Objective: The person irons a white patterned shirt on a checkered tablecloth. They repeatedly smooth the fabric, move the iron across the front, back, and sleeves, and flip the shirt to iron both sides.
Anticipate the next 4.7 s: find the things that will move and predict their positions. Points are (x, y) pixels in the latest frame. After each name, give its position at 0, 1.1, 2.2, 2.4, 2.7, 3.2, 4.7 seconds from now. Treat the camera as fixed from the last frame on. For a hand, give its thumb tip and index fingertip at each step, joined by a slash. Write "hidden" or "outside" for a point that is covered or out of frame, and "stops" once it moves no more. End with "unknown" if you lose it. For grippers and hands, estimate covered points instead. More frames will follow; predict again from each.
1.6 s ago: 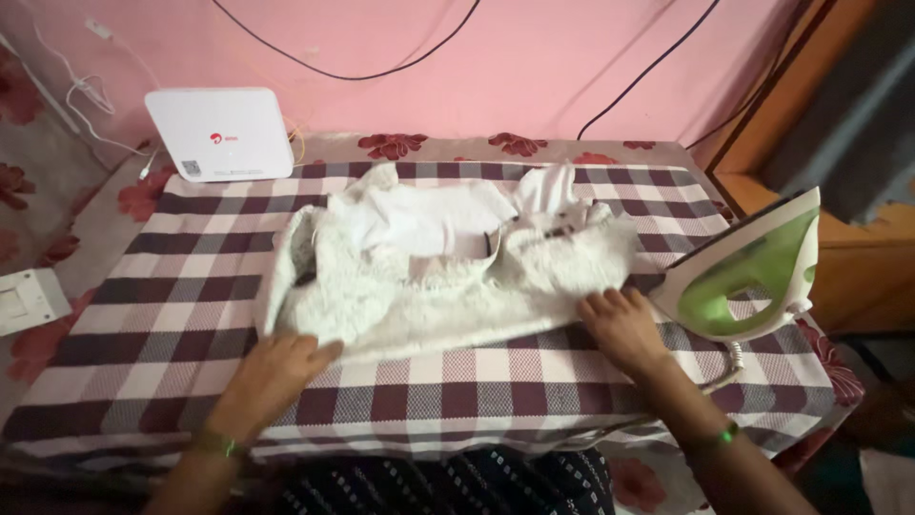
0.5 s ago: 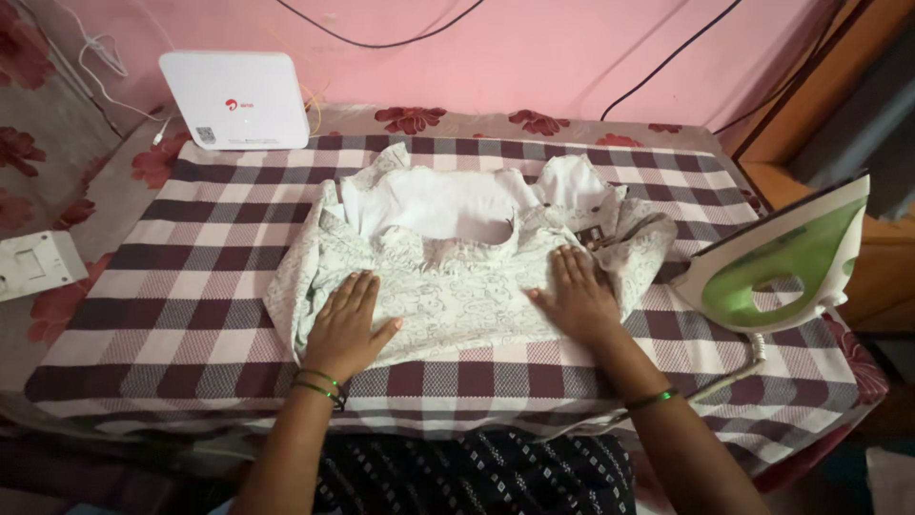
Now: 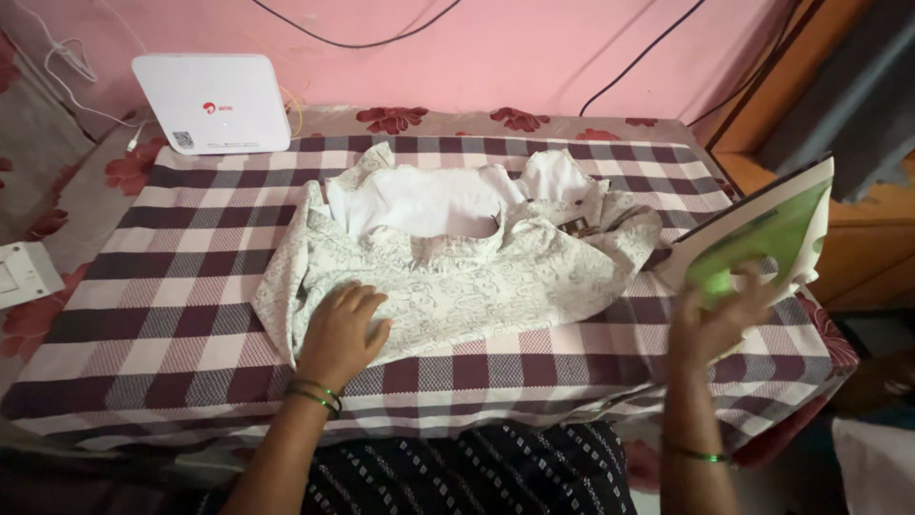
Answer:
white patterned shirt: (450, 265) (440, 271) (443, 245) (446, 252) (453, 251) (446, 273) (451, 271)
green and white iron: (755, 240) (554, 295) (400, 291) (403, 297) (432, 330) (585, 296) (580, 303)
left hand: (387, 322)/(381, 298) (374, 322)/(374, 318) (318, 311)/(308, 288) (315, 309)/(303, 288) (306, 308)/(292, 287) (309, 310)/(300, 289) (303, 314)/(290, 293)
right hand: (694, 284)/(732, 267) (542, 275)/(568, 244) (386, 288)/(413, 248) (389, 291)/(416, 251) (419, 328)/(441, 282) (561, 272)/(599, 250) (545, 278)/(586, 256)

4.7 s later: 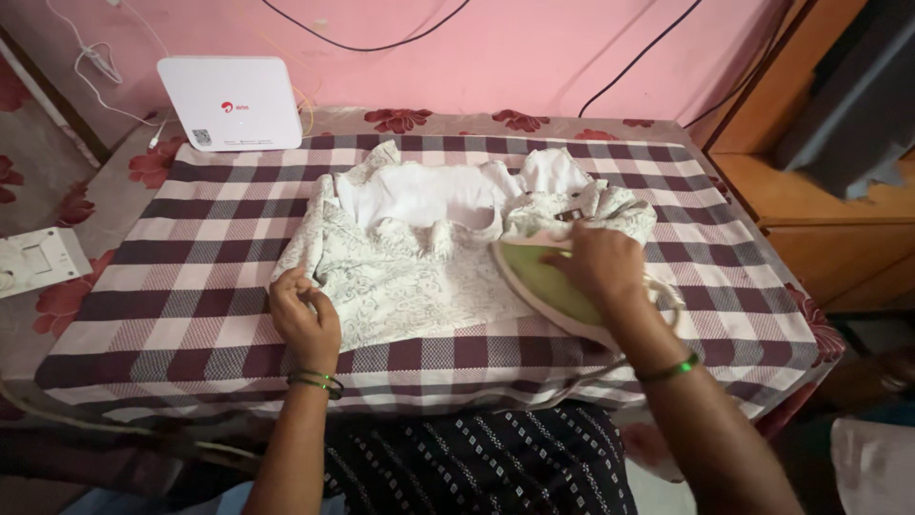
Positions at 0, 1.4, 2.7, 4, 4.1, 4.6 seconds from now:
white patterned shirt: (450, 253) (456, 258) (447, 255) (438, 308) (438, 308) (440, 322)
green and white iron: (569, 282) (771, 249) (774, 242) stops
left hand: (312, 290)/(301, 269) (395, 287)/(382, 262) (255, 309)/(246, 303) (383, 428)/(365, 366) (389, 433)/(371, 376) (271, 425)/(274, 401)
right hand: (538, 260)/(576, 241) (779, 278)/(802, 269) (645, 219)/(647, 211) (592, 407)/(603, 337) (561, 415)/(576, 347) (664, 381)/(645, 359)

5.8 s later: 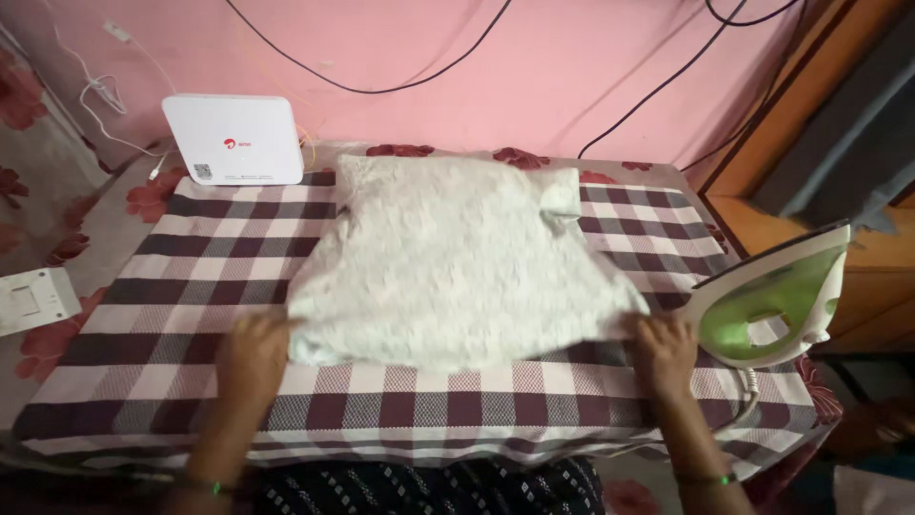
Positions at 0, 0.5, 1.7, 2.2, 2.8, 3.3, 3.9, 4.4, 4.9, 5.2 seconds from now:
white patterned shirt: (457, 265) (460, 285) (471, 286) (472, 292) (466, 298) (454, 296) (464, 290) stops
left hand: (287, 323)/(299, 315) (314, 383)/(325, 355) (469, 353)/(465, 335) (420, 296)/(398, 272) (442, 251)/(416, 225) (399, 231)/(379, 206) (415, 323)/(399, 287) (342, 349)/(306, 318) (329, 346)/(304, 326) (329, 345)/(310, 327)
right hand: (635, 320)/(630, 314) (636, 368)/(625, 341) (512, 343)/(505, 323) (523, 288)/(542, 260) (494, 243)/(520, 218) (493, 239)/(523, 217) (465, 349)/(472, 305) (544, 365)/(567, 333) (669, 369)/(716, 346) (669, 359)/(697, 346)

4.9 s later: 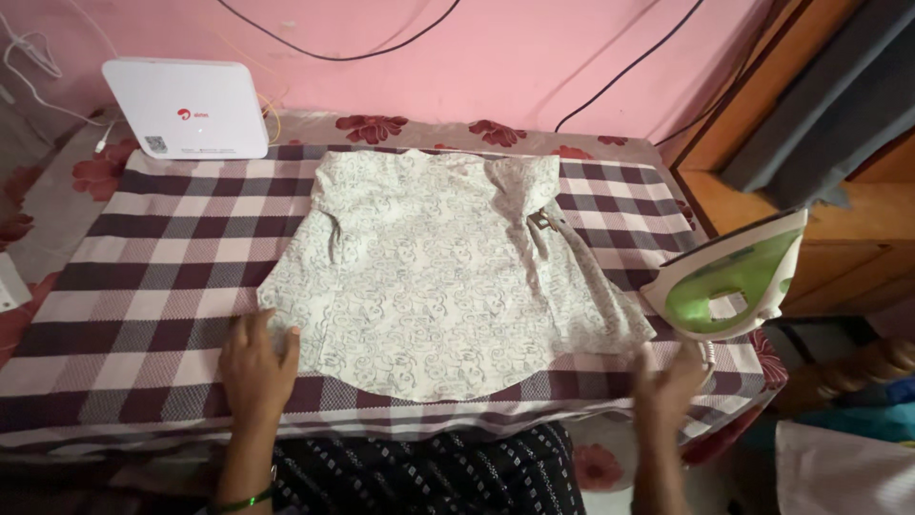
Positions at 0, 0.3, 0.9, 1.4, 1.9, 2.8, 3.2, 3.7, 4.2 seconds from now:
white patterned shirt: (440, 275) (440, 275) (440, 272) (436, 269) (437, 263) stops
left hand: (295, 330)/(267, 309) (295, 329)/(274, 311) (348, 216)/(296, 198) (349, 181)/(326, 182) (352, 187)/(318, 163) (432, 322)/(432, 293) (452, 400)/(463, 362) (341, 383)/(337, 345) (333, 376)/(326, 352)
right hand: (634, 348)/(680, 325) (635, 337)/(662, 325) (518, 220)/(561, 202) (522, 187)/(532, 187) (515, 192)/(548, 181) (462, 301)/(486, 265) (531, 339)/(555, 305) (731, 324)/(770, 323) (712, 296)/(752, 296)

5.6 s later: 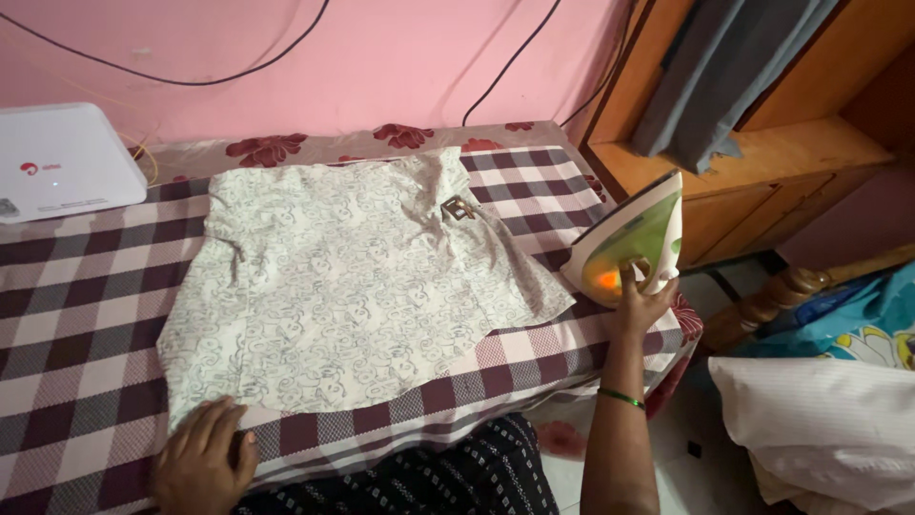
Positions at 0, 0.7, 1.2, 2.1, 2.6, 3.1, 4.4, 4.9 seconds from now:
white patterned shirt: (346, 286) (346, 286) (346, 286) (346, 286) (346, 286) (346, 286) (346, 286) (331, 261)
green and white iron: (629, 248) (614, 242) (430, 324) (396, 352) (360, 360) (294, 371) (352, 385) (313, 308)
left hand: (248, 428)/(238, 406) (248, 427)/(238, 405) (122, 423)/(108, 405) (172, 392)/(153, 379) (192, 403)/(161, 384) (167, 395)/(144, 402) (158, 392)/(142, 404) (158, 397)/(143, 403)
right hand: (625, 264)/(657, 261) (628, 253)/(651, 252) (425, 309)/(456, 285) (407, 348)/(414, 318) (366, 365)/(394, 322) (291, 373)/(325, 325) (361, 391)/(389, 347) (302, 299)/(341, 267)

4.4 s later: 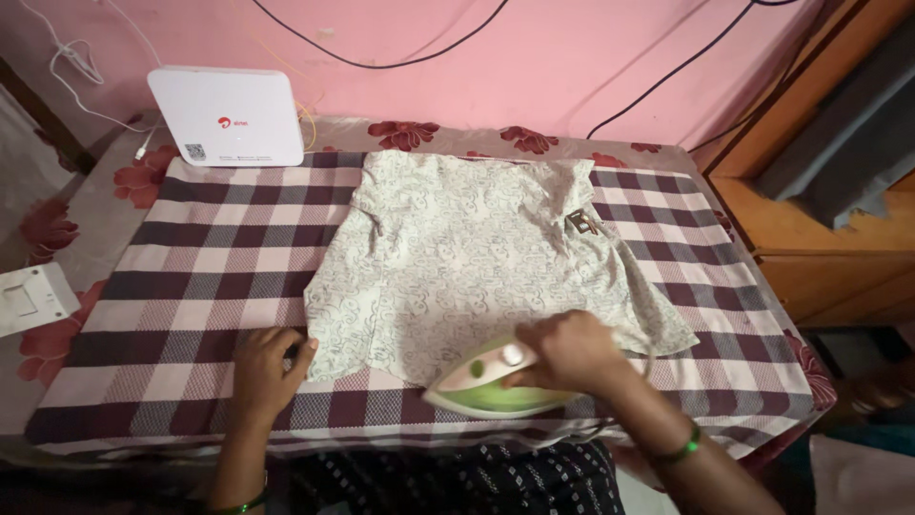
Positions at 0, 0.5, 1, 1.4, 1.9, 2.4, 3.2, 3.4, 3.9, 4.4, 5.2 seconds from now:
white patterned shirt: (479, 267) (476, 252) (483, 268) (477, 248) (478, 257) (469, 265) (485, 287) stops
green and white iron: (508, 379) (472, 296) (457, 265) (448, 305) (484, 329) (534, 231) (552, 370) (514, 375) (564, 373) (483, 351) (438, 363)
left hand: (315, 342)/(300, 350) (313, 346)/(300, 348) (312, 345)/(303, 346) (301, 344)/(293, 346) (297, 349)/(289, 350) (299, 348)/(292, 350) (298, 340)/(289, 342) (299, 354)/(295, 353) (490, 487)/(483, 484) (488, 481)/(482, 472) (480, 486)/(479, 468)
right hand: (504, 385)/(527, 348) (453, 284)/(490, 261) (441, 255)/(474, 232) (439, 303)/(459, 278) (469, 327)/(499, 300) (517, 211)/(552, 196) (556, 376)/(564, 334) (517, 385)/(528, 338) (560, 378)/(579, 334) (474, 348)/(506, 312) (433, 367)/(456, 326)

